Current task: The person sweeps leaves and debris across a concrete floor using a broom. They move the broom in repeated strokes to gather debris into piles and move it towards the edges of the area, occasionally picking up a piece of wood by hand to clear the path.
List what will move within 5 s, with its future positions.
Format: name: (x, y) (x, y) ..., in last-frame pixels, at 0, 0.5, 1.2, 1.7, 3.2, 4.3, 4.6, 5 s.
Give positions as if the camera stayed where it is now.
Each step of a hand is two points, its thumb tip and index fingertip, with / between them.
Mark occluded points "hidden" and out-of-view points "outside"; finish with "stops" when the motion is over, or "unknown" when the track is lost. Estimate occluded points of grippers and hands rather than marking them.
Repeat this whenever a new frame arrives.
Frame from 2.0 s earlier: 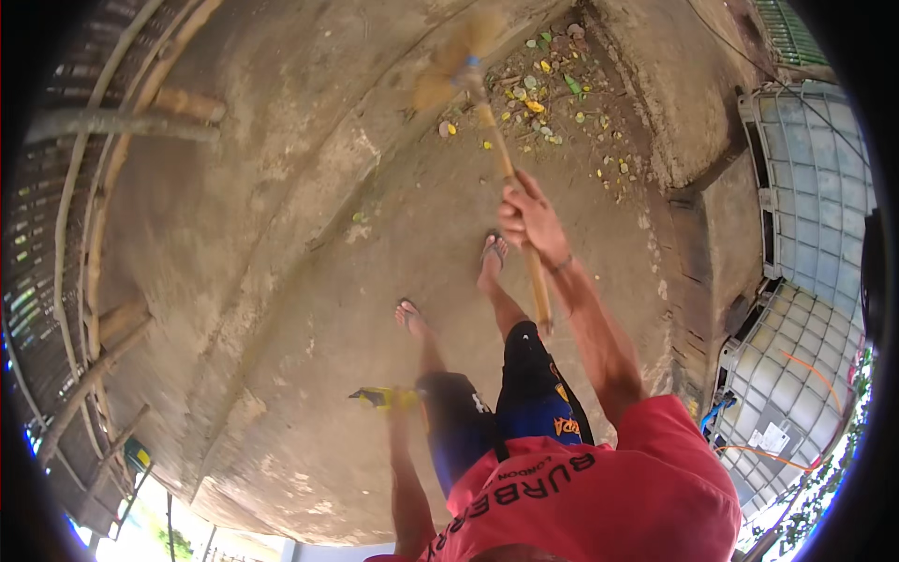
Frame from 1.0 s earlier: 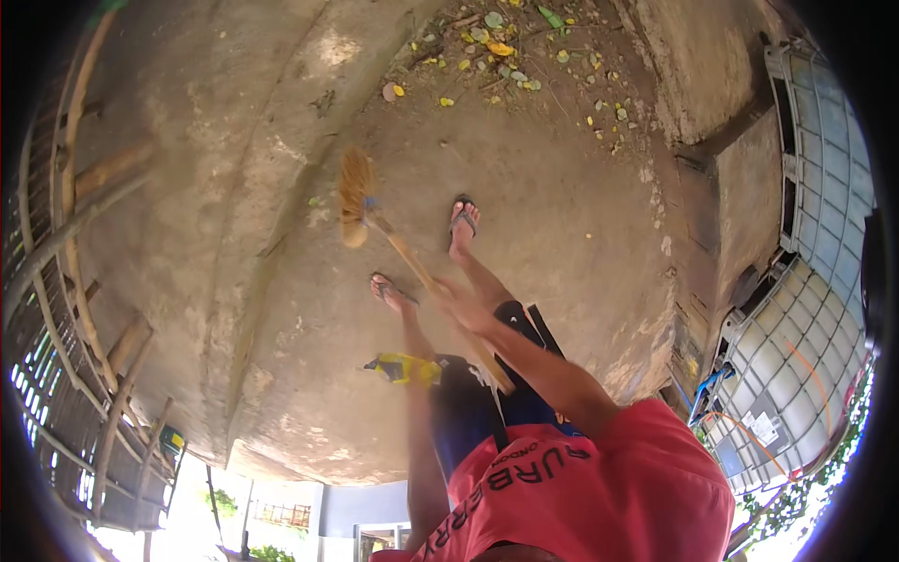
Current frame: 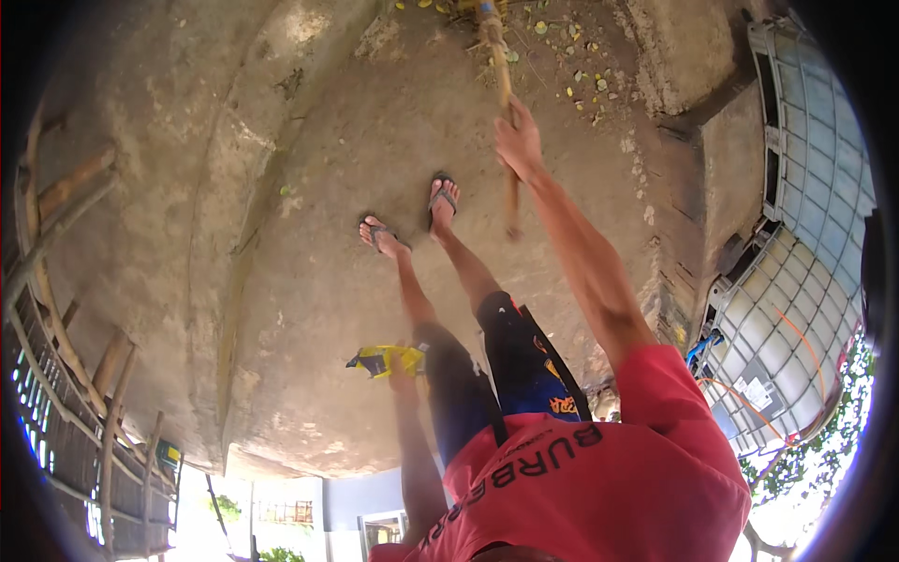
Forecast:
straw broom with wooden handle: (501, 70) (321, 276) (447, 126) (526, 164) (662, 214) (627, 175) (602, 187) (616, 28)
yellow and blue plastic wrapper: (388, 361) (366, 368) (369, 371) (354, 363) (518, 176) (501, 160) (538, 187) (543, 178)
left hand: (392, 352)/(404, 339) (378, 361)/(388, 352) (394, 369)/(386, 354) (363, 358)/(370, 348) (527, 189)/(513, 185) (510, 169)/(494, 167) (542, 198)/(528, 194) (535, 190)/(524, 180)
right hand: (499, 120)/(511, 103) (331, 301)/(331, 285) (445, 170)/(454, 156) (546, 192)/(545, 174) (647, 227)/(648, 226) (615, 224)/(621, 216) (580, 192)/(580, 189) (615, 49)/(609, 53)

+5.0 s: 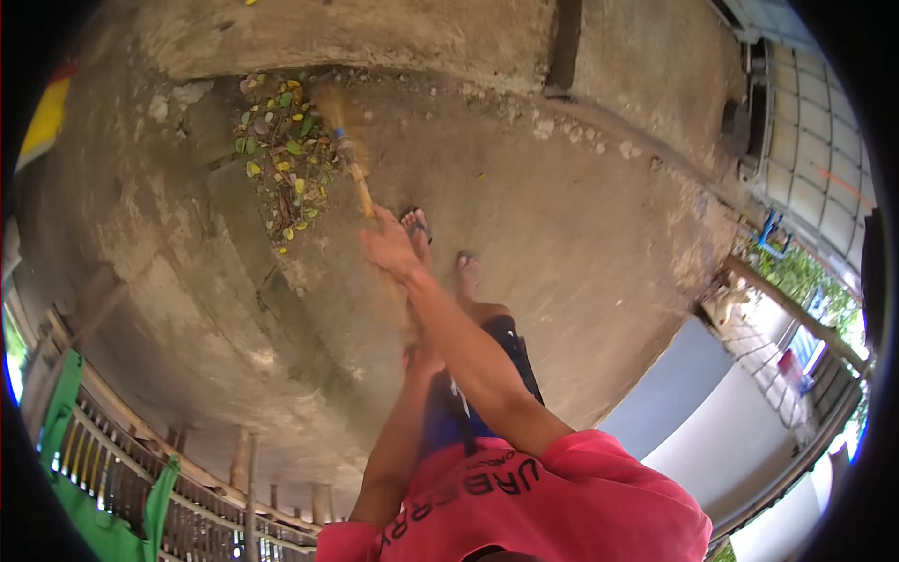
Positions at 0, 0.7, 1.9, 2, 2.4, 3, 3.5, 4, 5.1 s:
straw broom with wooden handle: (362, 190) (340, 156) (354, 200) (311, 219) (329, 295) (287, 231) (276, 1) (282, 148) (357, 346)
yellow and blue plastic wrapper: (445, 325) (435, 315) (440, 328) (452, 372) (460, 377) (441, 383) (419, 384) (515, 421) (545, 471)
left hand: (450, 332)/(444, 321) (446, 312)/(454, 307) (446, 324)/(459, 308) (460, 357)/(472, 341) (468, 362)/(477, 345) (450, 368)/(452, 353) (429, 370)/(434, 357) (509, 405)/(504, 394) (543, 491)/(539, 485)
right hand: (375, 236)/(386, 212) (396, 205)/(399, 173) (367, 227)/(363, 223) (348, 236)/(344, 227) (362, 296)/(359, 288) (389, 253)/(365, 218) (341, 10)/outside (395, 134)/(365, 99) (370, 317)/(368, 309)

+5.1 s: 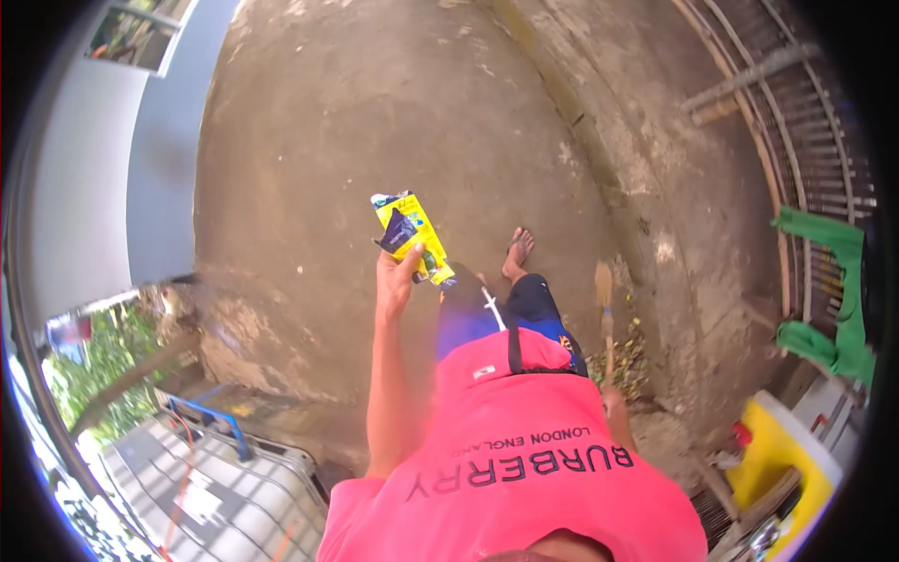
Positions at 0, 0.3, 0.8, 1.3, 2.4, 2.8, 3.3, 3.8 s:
straw broom with wooden handle: (608, 334) (582, 350) (490, 429) (485, 449) (527, 194) (532, 100) (428, 12) hidden
yellow and blue plastic wrapper: (412, 239) (488, 235) (605, 351) (648, 401) hidden hidden hidden hidden
left hand: (426, 246)/(426, 238) (489, 238)/(492, 233) (622, 366)/(612, 356) (615, 371)/(604, 368) (348, 201)/(359, 205) (284, 240)/(294, 235) (282, 136)/(289, 140) (237, 90)/(239, 89)
right hand: (603, 381)/(604, 386) (566, 403)/(563, 407) (458, 451)/(450, 450) (463, 461)/(458, 462) (624, 248)/(623, 257) (559, 112)/(568, 115) (461, 52)/(460, 54) (426, 12)/(425, 13)

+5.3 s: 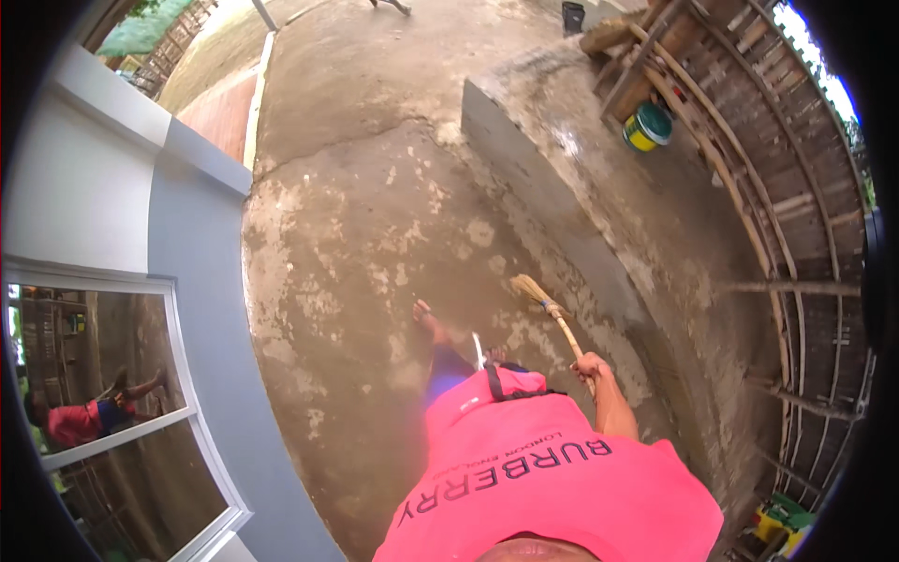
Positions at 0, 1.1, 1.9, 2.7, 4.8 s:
straw broom with wooden handle: (562, 323) (482, 140) (426, 31) outside (369, 28)
left hand: (420, 446)/(424, 448) (355, 267)/(359, 275) (310, 123)/(310, 126) outside unknown
right hand: (572, 368)/(571, 373) (496, 162)/(499, 167) (427, 45)/(431, 48) outside (371, 24)/(372, 30)

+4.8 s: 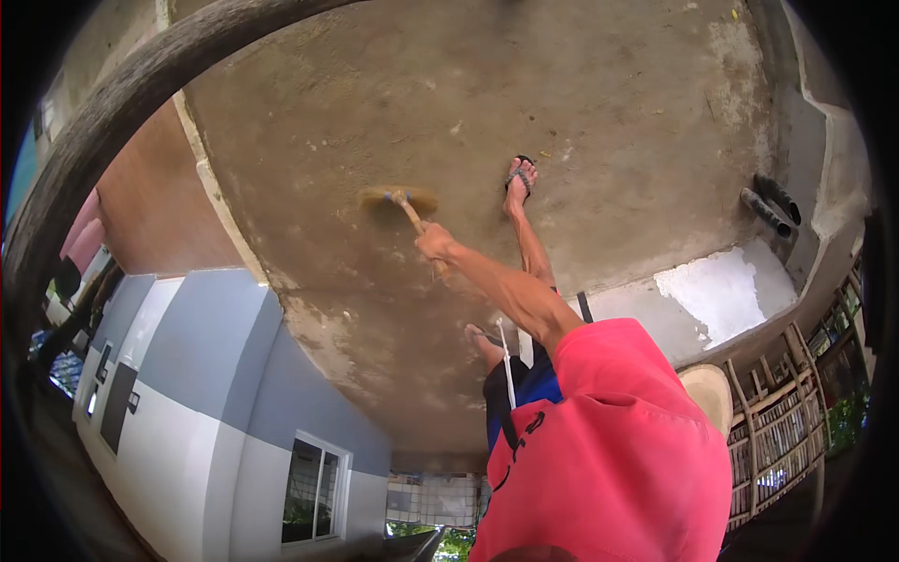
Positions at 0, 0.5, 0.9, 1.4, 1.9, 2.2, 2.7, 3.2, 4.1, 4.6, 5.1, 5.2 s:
straw broom with wooden handle: (413, 216) (454, 133) (614, 89) (570, 288) (687, 126) (600, 310) (727, 168) (678, 209) (768, 130) (792, 175) (802, 165) (792, 168)
right hand: (420, 241)/(420, 230) (505, 217)/(506, 178) (609, 176)/(625, 148) (552, 286)/(551, 287) (613, 203)/(638, 195) (573, 321)/(578, 324) (680, 215)/(690, 206) (664, 216)/(655, 213) (759, 146)/(750, 143) (785, 179)/(782, 178) (793, 193)/(793, 191) (783, 178)/(781, 182)

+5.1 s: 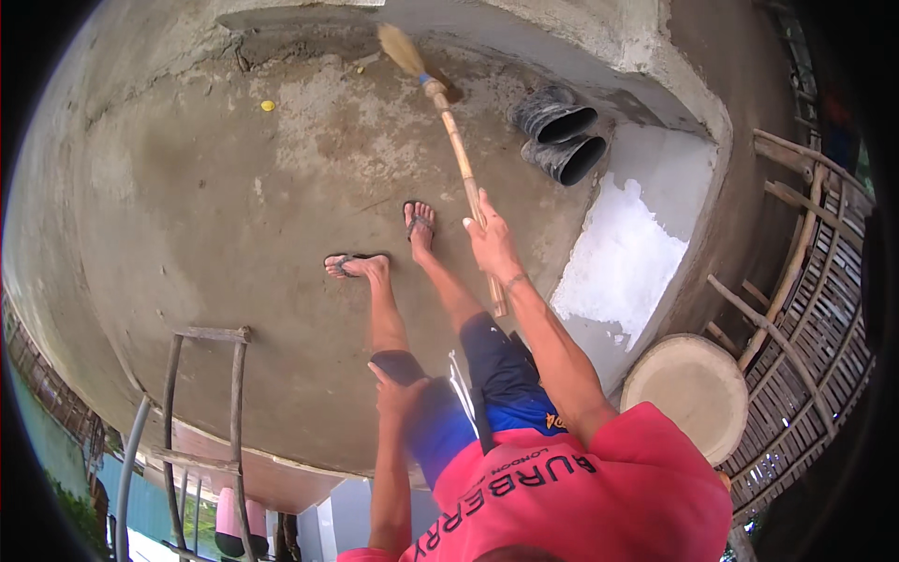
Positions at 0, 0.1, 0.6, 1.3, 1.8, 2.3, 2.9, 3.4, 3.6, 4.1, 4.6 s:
straw broom with wooden handle: (452, 133) (469, 136) (424, 160) (293, 184) (208, 119) (339, 116) (221, 154) (189, 135) (200, 137) (334, 348) (146, 277)
left hand: (427, 384)/(368, 366) (432, 378)/(378, 359) (411, 374)/(364, 355) (406, 360)/(359, 347) (415, 310)/(358, 308) (422, 267)/(363, 282) (429, 250)/(385, 276) (416, 247)/(381, 286) (406, 231)/(375, 272) (382, 234)/(381, 264) (344, 174)/(350, 222)
right hand: (469, 220)/(485, 189) (458, 200)/(480, 179) (480, 256)/(490, 227) (368, 270)/(377, 231) (218, 144)/(226, 133) (401, 141)/(406, 117) (281, 147)/(279, 119) (250, 107)/(239, 90) (224, 112)/(219, 101) (347, 327)/(335, 300) (163, 263)/(162, 260)

